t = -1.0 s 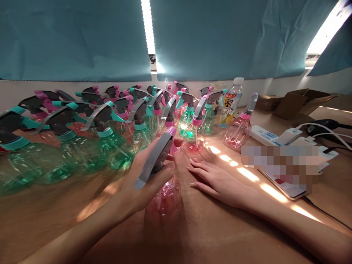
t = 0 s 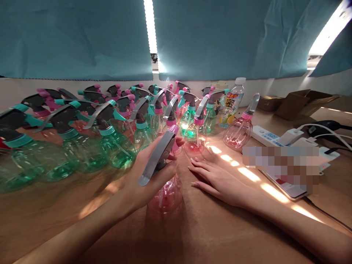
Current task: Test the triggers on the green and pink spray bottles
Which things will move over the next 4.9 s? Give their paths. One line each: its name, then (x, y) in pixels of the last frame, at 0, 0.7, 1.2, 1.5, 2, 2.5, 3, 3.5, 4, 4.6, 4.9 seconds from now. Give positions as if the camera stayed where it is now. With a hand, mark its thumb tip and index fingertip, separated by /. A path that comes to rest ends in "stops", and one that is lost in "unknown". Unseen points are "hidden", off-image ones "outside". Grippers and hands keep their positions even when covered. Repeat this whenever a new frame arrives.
pink spray bottle: (165, 180) (164, 182) (164, 183) (165, 182) (165, 182) (165, 182) (165, 182) (168, 183) (172, 184) (223, 173) (242, 175)
left hand: (176, 166)/(185, 142) (174, 165)/(177, 162) (172, 167)/(178, 164) (174, 165)/(172, 163) (175, 164)/(171, 164) (176, 166)/(182, 152) (175, 166)/(182, 152) unknown
right hand: (194, 186)/(187, 168) (194, 186)/(187, 167) (194, 186)/(187, 168) (194, 186)/(187, 168) (194, 186)/(187, 167) (194, 186)/(188, 168) (194, 186)/(187, 168) (194, 185)/(188, 168) (194, 189)/(189, 174) (211, 204)/(211, 154) (227, 203)/(224, 160)

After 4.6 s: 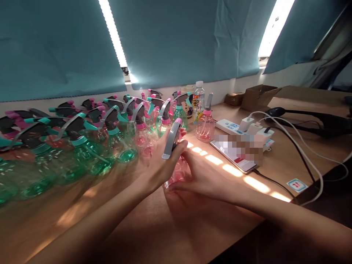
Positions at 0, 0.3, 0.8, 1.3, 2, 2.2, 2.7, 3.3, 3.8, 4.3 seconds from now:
pink spray bottle: (176, 161) (190, 160) (201, 142) (194, 134) (186, 125) stops
pink spray bottle: (206, 123) (206, 123) (206, 123) (206, 123) (206, 123) (206, 123) (204, 121) (213, 136) (160, 166) (129, 185)
left hand: (186, 140)/(186, 133) (204, 143)/(203, 132) (195, 153)/(191, 139) (179, 166)/(184, 161) (179, 166)/(184, 161) (179, 165)/(185, 161) (195, 159)/(199, 156) (193, 136)/(192, 131) (166, 150)/(158, 125) (124, 163)/(131, 149)
right hand: (169, 188)/(170, 149) (181, 185)/(180, 152) (195, 160)/(195, 137) unknown

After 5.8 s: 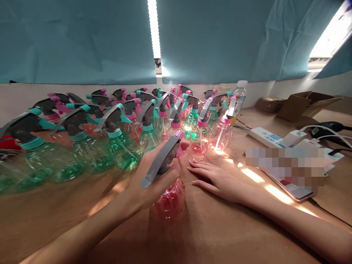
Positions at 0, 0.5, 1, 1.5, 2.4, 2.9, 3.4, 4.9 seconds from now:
left hand: (179, 167)/(180, 165) (179, 168)/(184, 161) (180, 169)/(184, 156) (181, 168)/(185, 160) (174, 168)/(179, 163) (176, 166)/(184, 150) (178, 166)/(183, 156) (175, 167)/(185, 159)

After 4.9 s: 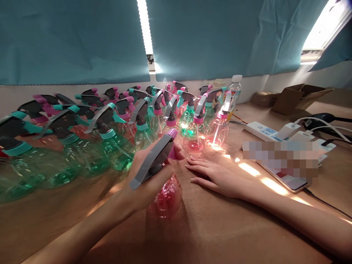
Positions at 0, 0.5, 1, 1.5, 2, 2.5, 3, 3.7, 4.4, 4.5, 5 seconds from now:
left hand: (171, 167)/(181, 158) (173, 163)/(182, 149) (173, 161)/(178, 145) (174, 161)/(179, 146) (176, 162)/(181, 144) (175, 162)/(179, 145) (169, 166)/(181, 156) (172, 165)/(183, 149) (172, 164)/(182, 148) (173, 164)/(181, 150) (172, 164)/(173, 161)

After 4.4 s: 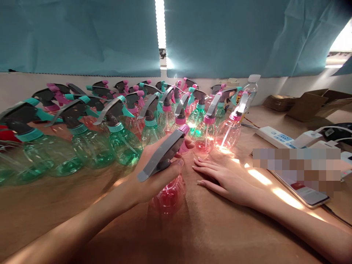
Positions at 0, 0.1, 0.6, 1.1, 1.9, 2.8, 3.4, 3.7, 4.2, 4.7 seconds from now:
pink spray bottle: (168, 180) (168, 180) (168, 181) (168, 180) (167, 184) (173, 180) (233, 162) (270, 130) (256, 124) (250, 124)
left hand: (182, 164)/(194, 147) (182, 164)/(193, 150) (182, 164)/(183, 161) (180, 163)/(183, 157) (175, 161)/(182, 164) (180, 156)/(178, 153) (222, 175)/(210, 141) (222, 182)/(223, 162) (227, 166)/(230, 161) (243, 129)/(225, 116)
right hand: (201, 184)/(191, 168) (201, 185)/(191, 168) (201, 184)/(191, 168) (201, 184)/(191, 168) (196, 194)/(188, 171) (157, 209)/(160, 172) (229, 181)/(229, 149) (266, 139)/(270, 119) (256, 127)/(255, 115) (249, 125)/(247, 115)

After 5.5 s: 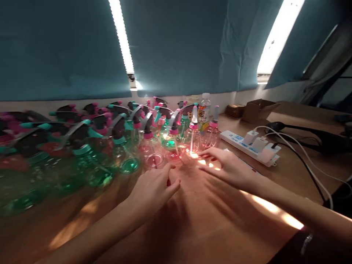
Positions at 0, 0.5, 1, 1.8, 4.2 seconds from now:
green spray bottle: hidden hidden outside outside (122, 183)
left hand: (178, 180)/(175, 172) outside outside unknown
right hand: (200, 167)/(199, 158) outside outside outside (160, 193)/(153, 185)

